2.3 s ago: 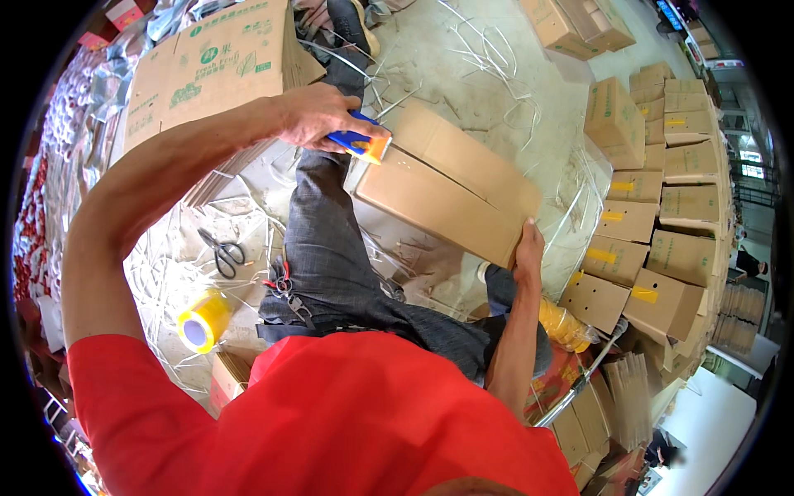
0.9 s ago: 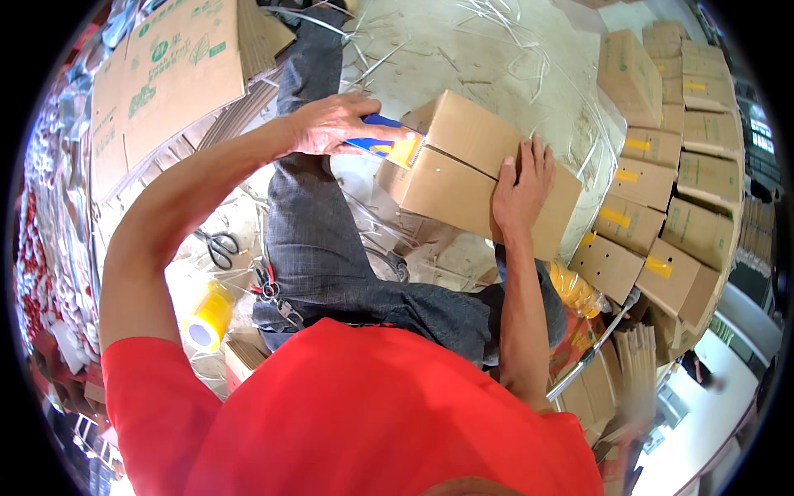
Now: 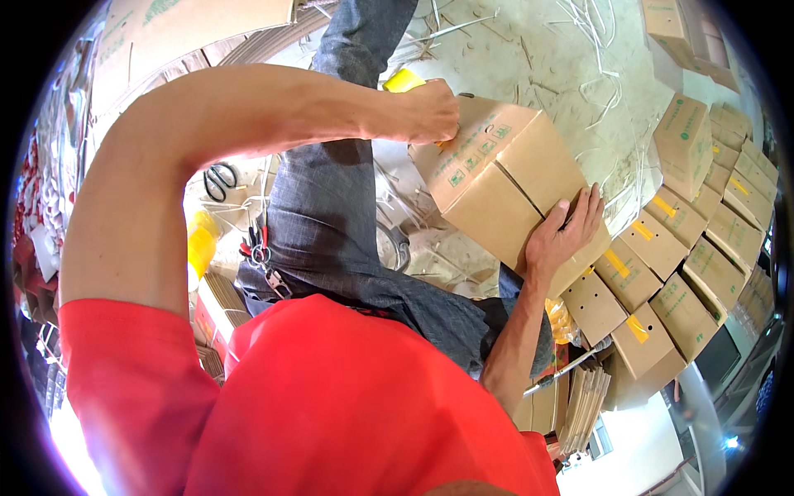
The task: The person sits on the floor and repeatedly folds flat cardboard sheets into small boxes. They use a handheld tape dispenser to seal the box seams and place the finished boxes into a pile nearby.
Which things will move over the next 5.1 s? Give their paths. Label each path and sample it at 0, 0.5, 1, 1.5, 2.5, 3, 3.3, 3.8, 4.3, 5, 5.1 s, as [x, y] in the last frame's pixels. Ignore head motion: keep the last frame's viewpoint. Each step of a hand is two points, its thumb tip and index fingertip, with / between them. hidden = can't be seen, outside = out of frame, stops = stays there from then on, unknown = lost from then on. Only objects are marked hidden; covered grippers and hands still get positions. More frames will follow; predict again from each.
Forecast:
brown cardboard box with green print: [509, 188] [512, 179] [521, 168] [517, 175] [518, 194] [515, 185] [513, 168] [491, 191] hidden hidden hidden
blue and orange tape dispenser: [419, 99] [453, 85] [267, 127] [265, 146] stops
left hand: [428, 127]/[433, 125] [445, 103]/[451, 59] [278, 133]/[278, 100] [417, 68]/[421, 38] [455, 104]/[449, 104] [466, 128]/[454, 120] [490, 143]/[479, 103] [529, 287]/[543, 263] unknown
right hand: [562, 204]/[584, 189] [565, 199]/[585, 185] [567, 196]/[587, 183] [597, 237]/[609, 238] [603, 249]/[610, 249] [603, 258]/[604, 248] [599, 269]/[584, 234] [629, 323]/[632, 300] [632, 302]/[638, 292] [561, 215]/[563, 201] [559, 220]/[561, 205]

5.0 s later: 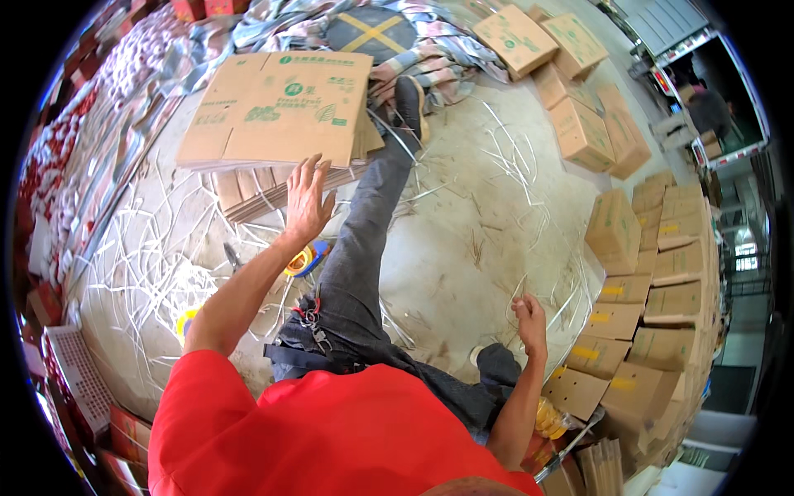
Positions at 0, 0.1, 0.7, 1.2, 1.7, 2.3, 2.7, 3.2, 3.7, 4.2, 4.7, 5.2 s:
brown cardboard box with green print: [275, 108] [275, 108] [279, 105] [471, 198] [514, 305] [511, 314] [511, 316] [509, 289] [492, 283] [494, 289] [496, 285] [490, 283]
left hand: [329, 197]/[326, 162] [326, 188]/[327, 149] [323, 147]/[335, 127] [547, 274]/[562, 266] [459, 264]/[457, 251] [452, 302]/[447, 289] [455, 287]/[444, 273] [460, 233]/[462, 222] [482, 253]/[493, 233] [457, 306]/[459, 275] [482, 270]/[482, 247] [443, 187]/[441, 189]
right hand: [519, 302]/[520, 296] [519, 306]/[519, 299] [501, 310]/[507, 298] [581, 297]/[584, 287] [582, 345]/[579, 341] [565, 345]/[569, 342] [558, 345]/[555, 341] [556, 335]/[554, 330] [503, 308]/[522, 293] [531, 315]/[529, 307] [512, 335]/[515, 333] [513, 332]/[513, 330]

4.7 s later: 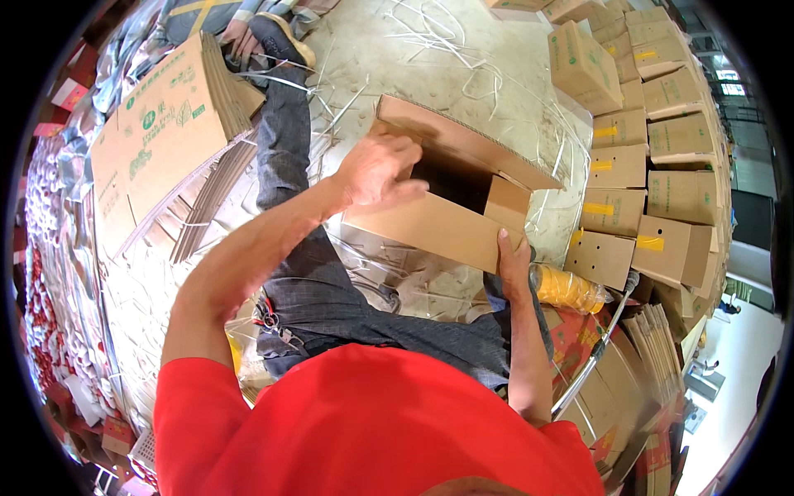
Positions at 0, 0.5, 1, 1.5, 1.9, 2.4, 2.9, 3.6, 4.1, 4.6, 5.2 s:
brown cardboard box with green print: [449, 188] [445, 184] [447, 183] [439, 175] [436, 171] [445, 171] [436, 180] [437, 174] [415, 176] [439, 176] [423, 197]
blue and orange tape dispenser: [253, 252] [253, 252] [253, 252] [253, 252] [253, 252] [253, 252] [253, 252] [253, 252] [253, 252] [253, 252] [226, 248]
left hand: [421, 181]/[408, 154] [339, 107]/[339, 109] [482, 133]/[506, 111] [498, 162]/[485, 163] [523, 185]/[521, 176] [525, 154]/[530, 129] [472, 198]/[496, 174] [462, 197]/[489, 172] [248, 207]/[245, 200] [279, 272]/[263, 264] [237, 255]/[218, 252]
right hand: [500, 232]/[504, 224] [500, 227]/[501, 221] [497, 224]/[500, 215] [492, 219]/[495, 209] [488, 217]/[496, 206] [487, 211]/[495, 200] [483, 210]/[497, 202] [489, 201]/[481, 194] [487, 200]/[479, 199] [515, 200]/[500, 197] [503, 226]/[488, 223]

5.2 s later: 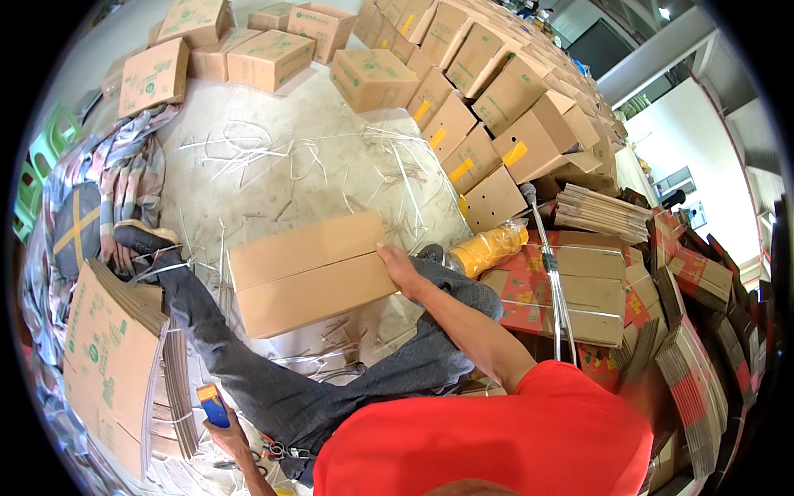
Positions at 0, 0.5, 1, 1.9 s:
brown cardboard box with green print: [314, 274] [305, 268] [294, 276] [305, 264]
blue and orange tape dispenser: [215, 408] [295, 258] [333, 240] [340, 235]
left hand: [227, 409]/[212, 416] [295, 289]/[271, 263] [324, 265]/[320, 218] [321, 261]/[327, 215]
right hand: [381, 246]/[372, 254] [358, 244]/[352, 249] [351, 246]/[349, 242] [357, 220]/[338, 243]

